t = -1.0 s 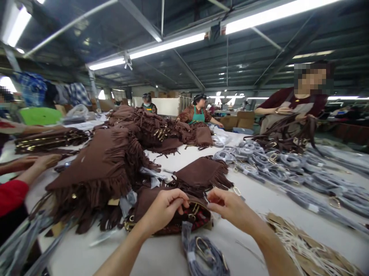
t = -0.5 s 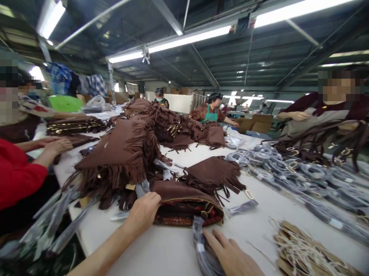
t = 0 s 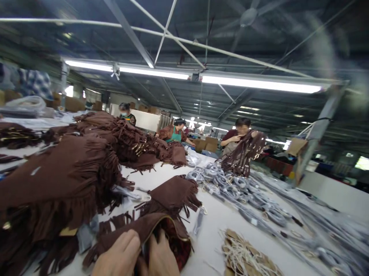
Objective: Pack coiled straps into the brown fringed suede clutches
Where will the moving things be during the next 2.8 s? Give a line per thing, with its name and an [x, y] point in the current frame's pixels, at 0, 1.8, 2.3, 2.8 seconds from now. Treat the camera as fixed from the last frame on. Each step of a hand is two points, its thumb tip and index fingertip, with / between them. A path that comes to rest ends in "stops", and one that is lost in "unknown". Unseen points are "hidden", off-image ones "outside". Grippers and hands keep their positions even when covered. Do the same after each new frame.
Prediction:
brown fringed suede clutch: [147, 239] [150, 248] [139, 248] [134, 256]
left hand: [135, 245]/[142, 248] [119, 234]/[130, 229] outside outside
right hand: [142, 261]/[148, 234] [146, 272]/outside [140, 269]/outside outside

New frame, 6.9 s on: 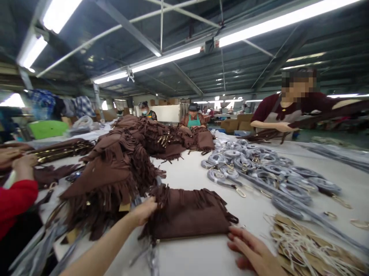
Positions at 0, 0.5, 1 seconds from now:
left hand: [162, 206]/[164, 201] [162, 230]/[177, 224] [157, 234]/[169, 226]
right hand: [235, 238]/[229, 233] [236, 228]/[225, 219] [198, 245]/[187, 245]

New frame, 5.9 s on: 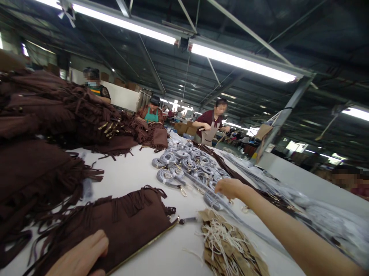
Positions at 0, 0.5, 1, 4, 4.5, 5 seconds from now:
coiled strap in plastic wrap: [168, 177] [168, 177] [165, 183] outside outside outside
thin plastic tie: hidden hidden hidden [144, 228] [147, 217] hidden
right hand: [213, 195]/[214, 193] [188, 188]/[189, 189] [164, 181]/[172, 186] unknown

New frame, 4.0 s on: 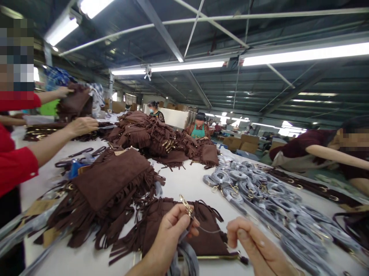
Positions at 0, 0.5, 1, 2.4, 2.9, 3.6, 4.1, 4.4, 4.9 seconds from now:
brown fringed suede clutch: [184, 228] [184, 228] [184, 228] [185, 230] [186, 230] [190, 231] [187, 221] [192, 225] [189, 226]
coiled strap in plastic wrap: [183, 258] [188, 261] [183, 265] hidden outside outside outside outside outside
thin plastic tie: [209, 231] [211, 221] hidden hidden hidden hidden hidden hidden hidden
left hand: [191, 214]/[193, 212] [198, 216]/[193, 219] [198, 215]/[198, 224] [183, 220]/[179, 229] [179, 208]/[176, 215] [163, 246]/[178, 241] [160, 231]/[174, 219] [161, 230]/[173, 224] [161, 227]/[170, 221]

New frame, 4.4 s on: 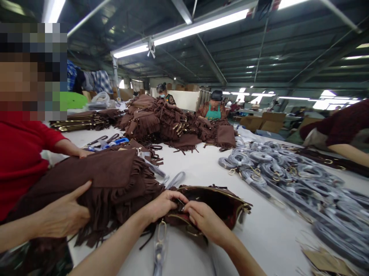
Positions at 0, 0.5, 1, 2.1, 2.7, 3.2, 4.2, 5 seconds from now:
brown fringed suede clutch: [208, 207] [205, 207] [207, 208] [200, 199] stops
coiled strap in plastic wrap: [214, 261] [215, 261] [211, 260] [202, 249] [214, 268] [215, 269] [215, 272] [216, 273]
left hand: [176, 211]/[188, 206] [176, 208]/[184, 203] [180, 213]/[189, 208] [200, 209]/[194, 209] [198, 215]/[198, 219] [198, 213]/[197, 217] [191, 211]/[192, 217] [188, 213]/[191, 219]
right hand: [190, 208]/[185, 217] [193, 211]/[193, 224] [194, 210]/[191, 222] [204, 207]/[203, 201] [201, 204]/[201, 200] [199, 206]/[194, 207] [196, 210]/[191, 214] [195, 210]/[192, 217]

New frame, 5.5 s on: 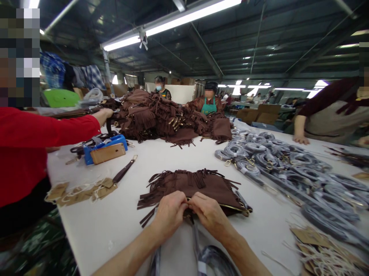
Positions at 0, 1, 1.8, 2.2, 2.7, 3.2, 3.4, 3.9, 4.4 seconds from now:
brown fringed suede clutch: [196, 192] [197, 195] [190, 196] [198, 190] [190, 199] [186, 197] [185, 196] [185, 194] [183, 199]
coiled strap in plastic wrap: [214, 261] [228, 268] [202, 209] hidden hidden hidden hidden hidden hidden
left hand: [184, 204]/[186, 211] [166, 198]/[169, 202] [172, 194]/[175, 200] [181, 206]/[186, 214] [156, 234]/[166, 214] [140, 211]/[154, 209] [141, 197]/[155, 191] [198, 240]/[205, 227] [235, 231]/[236, 226]
right hand: [191, 202]/[190, 214] outside/[210, 241] [209, 199]/[204, 208] [206, 182]/[202, 180] [195, 221]/[197, 238] [248, 215]/[226, 199] [244, 226]/[235, 220] [266, 239]/[248, 233] [245, 244]/[236, 230]

